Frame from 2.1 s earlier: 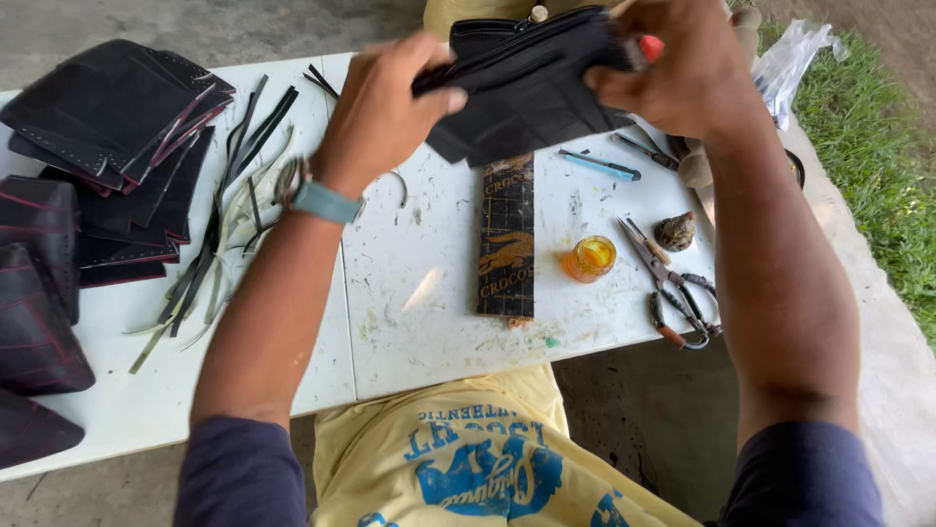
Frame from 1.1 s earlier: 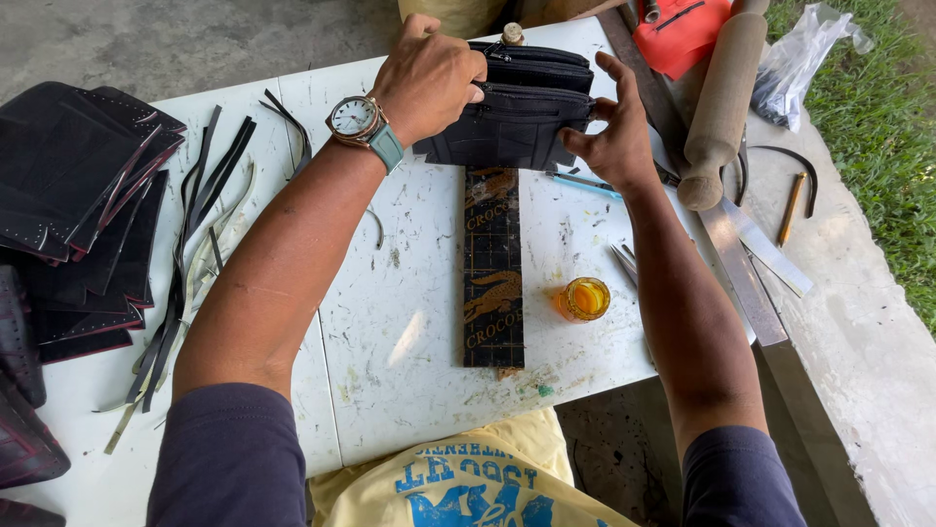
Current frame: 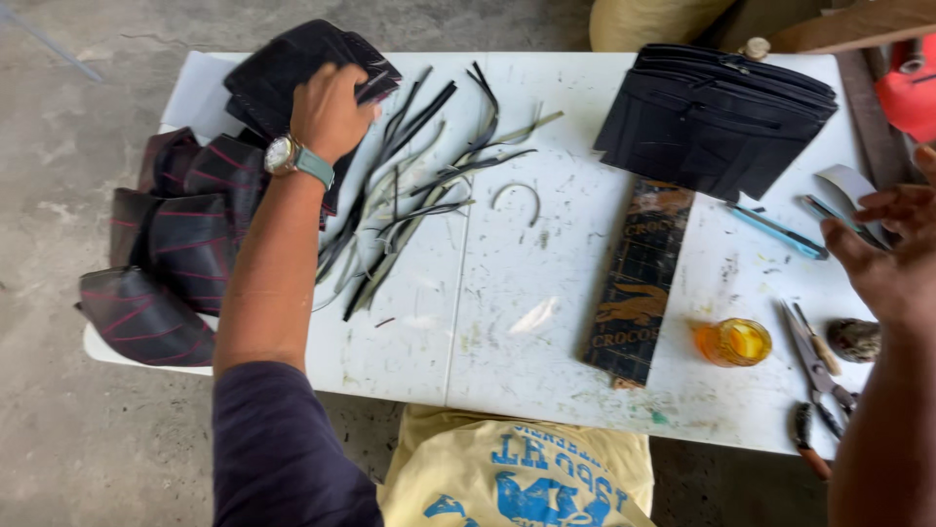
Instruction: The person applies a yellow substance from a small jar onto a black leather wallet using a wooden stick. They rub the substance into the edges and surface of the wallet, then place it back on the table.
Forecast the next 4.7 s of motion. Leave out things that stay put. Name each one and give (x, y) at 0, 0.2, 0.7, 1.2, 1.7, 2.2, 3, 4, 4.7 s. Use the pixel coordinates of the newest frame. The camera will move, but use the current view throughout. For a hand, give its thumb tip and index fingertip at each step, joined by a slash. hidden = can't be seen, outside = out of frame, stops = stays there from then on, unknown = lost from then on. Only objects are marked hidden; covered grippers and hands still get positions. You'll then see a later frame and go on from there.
black leather wallet with notched corners: (304, 76) (322, 70) (329, 74) (483, 224) (507, 264) (502, 315) (478, 335) (552, 345) (563, 363)
wooden-handled applicator stick: (816, 341) (816, 341) (816, 341) (816, 341) (850, 345) (858, 336) (783, 333) outside (789, 375)
left hand: (384, 108)/(362, 72) (354, 147)/(307, 78) (333, 133)/(323, 101) (439, 286)/(433, 296) (514, 266)/(481, 220) (498, 303)/(495, 269) (466, 341)/(470, 329) (565, 294)/(582, 257) (583, 307)/(605, 266)
right hand: (830, 227)/(909, 177) (826, 245)/(910, 192) (894, 320)/outside (890, 379)/(913, 352) (860, 366)/(886, 325) (874, 351)/(906, 327) (774, 326)/(769, 300) outside (799, 383)/(902, 357)

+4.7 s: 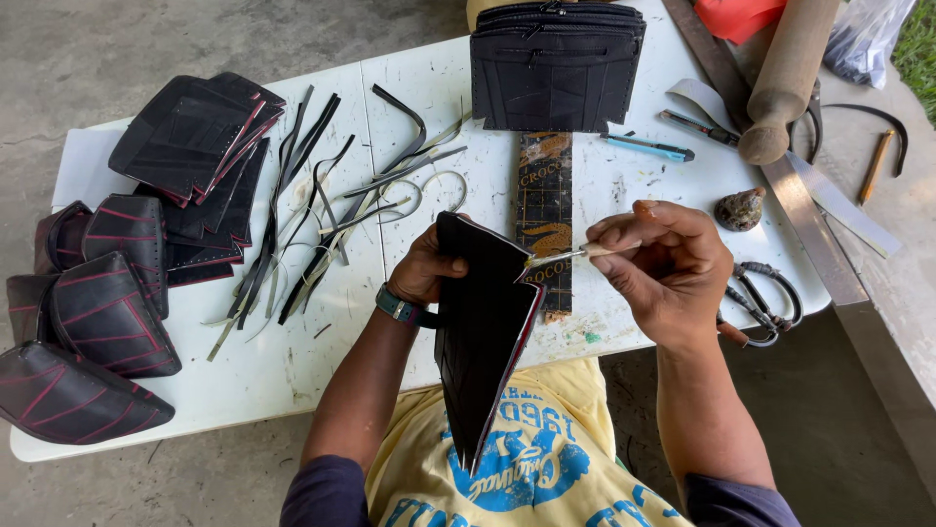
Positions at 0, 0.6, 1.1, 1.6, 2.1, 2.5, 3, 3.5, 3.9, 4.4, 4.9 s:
black leather wallet with notched corners: (480, 329) (480, 341) (480, 341) (471, 330) (426, 269) (418, 284) (467, 284) (464, 297) (471, 307) (471, 296) (470, 296)
wooden-handled applicator stick: (582, 252) (570, 283) (581, 297) (563, 321) (649, 237) (659, 235) (678, 267) (730, 275) (585, 274) (586, 274) (565, 276)
left hand: (464, 268)/(473, 228) (463, 274)/(476, 233) (467, 283)/(481, 249) (453, 290)/(467, 264) (401, 278)/(394, 252) (392, 284)/(390, 265) (427, 301)/(432, 280) (443, 329)/(442, 302) (463, 370)/(450, 321) (466, 376)/(449, 315) (471, 380)/(450, 314)
right hand: (607, 260)/(655, 208) (596, 290)/(647, 238) (610, 303)/(668, 256) (594, 323)/(611, 267) (652, 241)/(666, 201) (667, 237)/(690, 203) (692, 271)/(726, 246) (717, 279)/(754, 258) (602, 289)/(655, 245) (600, 295)/(641, 278) (589, 290)/(623, 286)

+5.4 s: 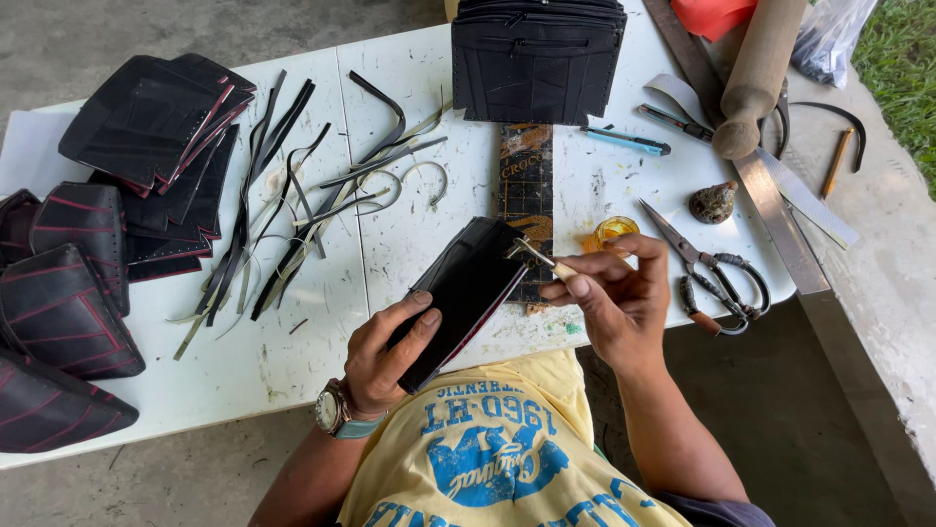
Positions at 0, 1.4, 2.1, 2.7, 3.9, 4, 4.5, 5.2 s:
black leather wallet with notched corners: (456, 296) (444, 306) (423, 296) (429, 293) (393, 290) (398, 285) (415, 236) (443, 230)
wooden-handled applicator stick: (556, 266) (516, 239) (552, 307) (543, 307) (756, 198) (760, 193) (680, 254) (591, 240)
left hand: (450, 344)/(435, 311) (414, 244)/(421, 207) (400, 273)/(412, 252) (410, 269)/(426, 245) (376, 342)/(379, 305) (382, 338)/(382, 291) (395, 285)/(412, 246) (433, 281)/(442, 271)
right hand: (587, 280)/(618, 244) (530, 238)/(581, 195) (586, 304)/(613, 242) (573, 313)/(592, 267) (767, 199)/(817, 160) (786, 187)/(845, 154) (696, 252)/(727, 227) (597, 254)/(657, 211)

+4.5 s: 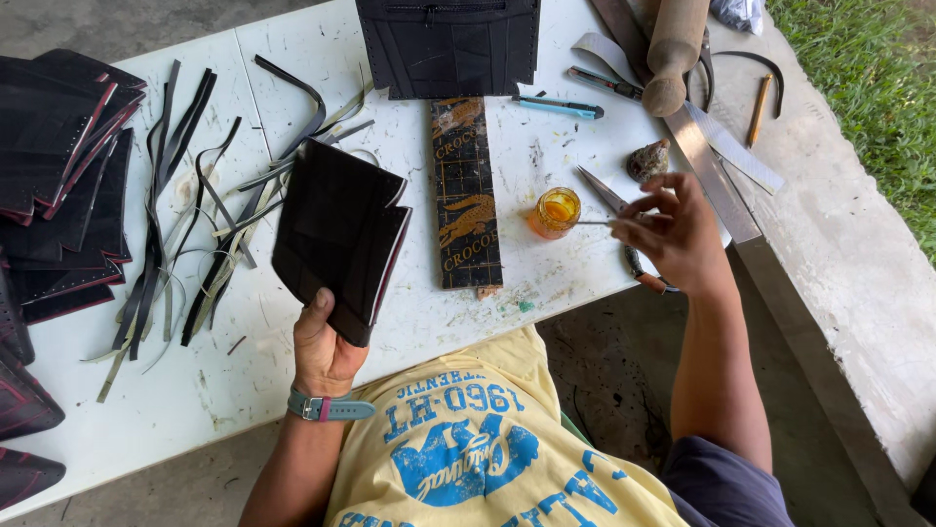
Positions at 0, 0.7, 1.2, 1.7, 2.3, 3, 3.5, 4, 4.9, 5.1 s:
black leather wallet with notched corners: (339, 237) (371, 227) (371, 229) (373, 234) (336, 239) (354, 226) (375, 220) (376, 222) (338, 215) (323, 212)
wooden-handled applicator stick: (614, 222) (515, 223) (510, 231) (509, 246) (580, 200) (672, 198) (510, 233) (508, 250) (479, 305) (509, 319)
left hand: (322, 293)/(338, 247) (367, 282)/(376, 270) (363, 283)/(374, 262) (366, 291)/(375, 259) (330, 295)/(337, 251) (356, 277)/(357, 250) (375, 273)/(380, 243) (371, 273)/(383, 242) (357, 269)/(352, 228) (337, 268)/(328, 229)
right hand: (629, 219)/(656, 190) (524, 237)/(576, 186) (518, 240)/(569, 198) (514, 258)/(563, 230) (577, 200)/(575, 165) (685, 200)/(743, 183) (521, 247)/(564, 203) (522, 254)/(565, 226) (505, 303)/(516, 263) (545, 321)/(548, 282)

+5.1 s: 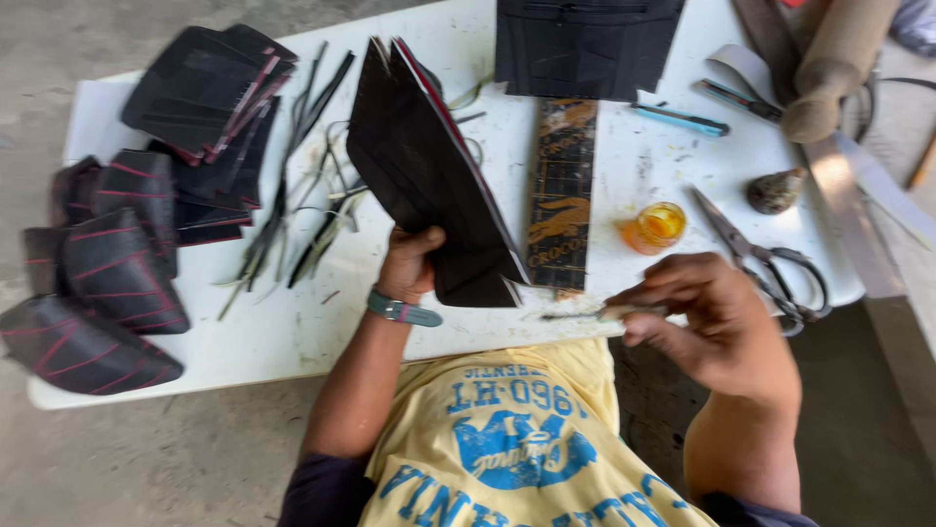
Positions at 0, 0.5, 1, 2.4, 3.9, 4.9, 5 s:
black leather wallet with notched corners: (434, 176) (425, 186) (445, 165) (463, 175) (459, 170) (483, 196) (471, 193)
wooden-handled applicator stick: (603, 313) (677, 214) (754, 252) (598, 291) (566, 234) (611, 184) (637, 213)
left hand: (437, 231)/(435, 192) (426, 245)/(425, 205) (450, 228)/(447, 189) (464, 230)/(471, 188) (461, 229)/(474, 220) (474, 247)/(485, 241) (470, 248)/(487, 233)
right hand: (642, 324)/(655, 284) (675, 211)/(670, 178) (773, 255)/(826, 225) (618, 304)/(662, 279) (586, 244)/(641, 218) (630, 209)/(706, 205) (656, 225)/(744, 213)

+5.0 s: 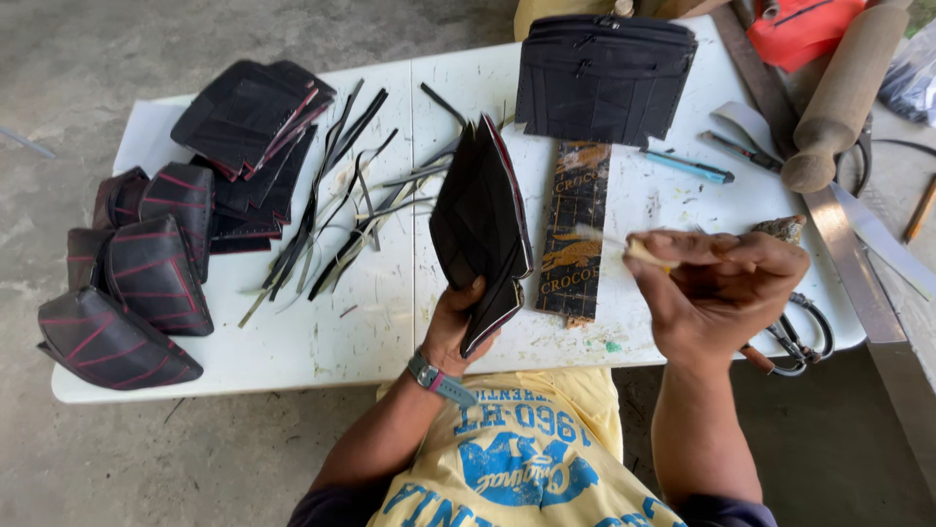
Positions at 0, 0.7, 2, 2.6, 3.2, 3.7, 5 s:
black leather wallet with notched corners: (480, 231) (471, 225) (462, 218) (475, 229) (453, 241) (479, 230) (525, 256)
wooden-handled applicator stick: (629, 249) (600, 269) (579, 293) (583, 261) (727, 280) hidden (720, 276)
left hand: (477, 281)/(494, 269) (470, 278)/(485, 254) (464, 270)/(469, 244) (468, 277)/(479, 251) (440, 286)/(437, 240) (471, 264)/(460, 236) (493, 282)/(497, 244)
right hand: (646, 259)/(723, 250) (625, 288)/(686, 275) (602, 303)/(639, 268) (595, 267)/(649, 282) (724, 280)/(764, 266) (653, 313)/(664, 270) (604, 326)/(603, 209)

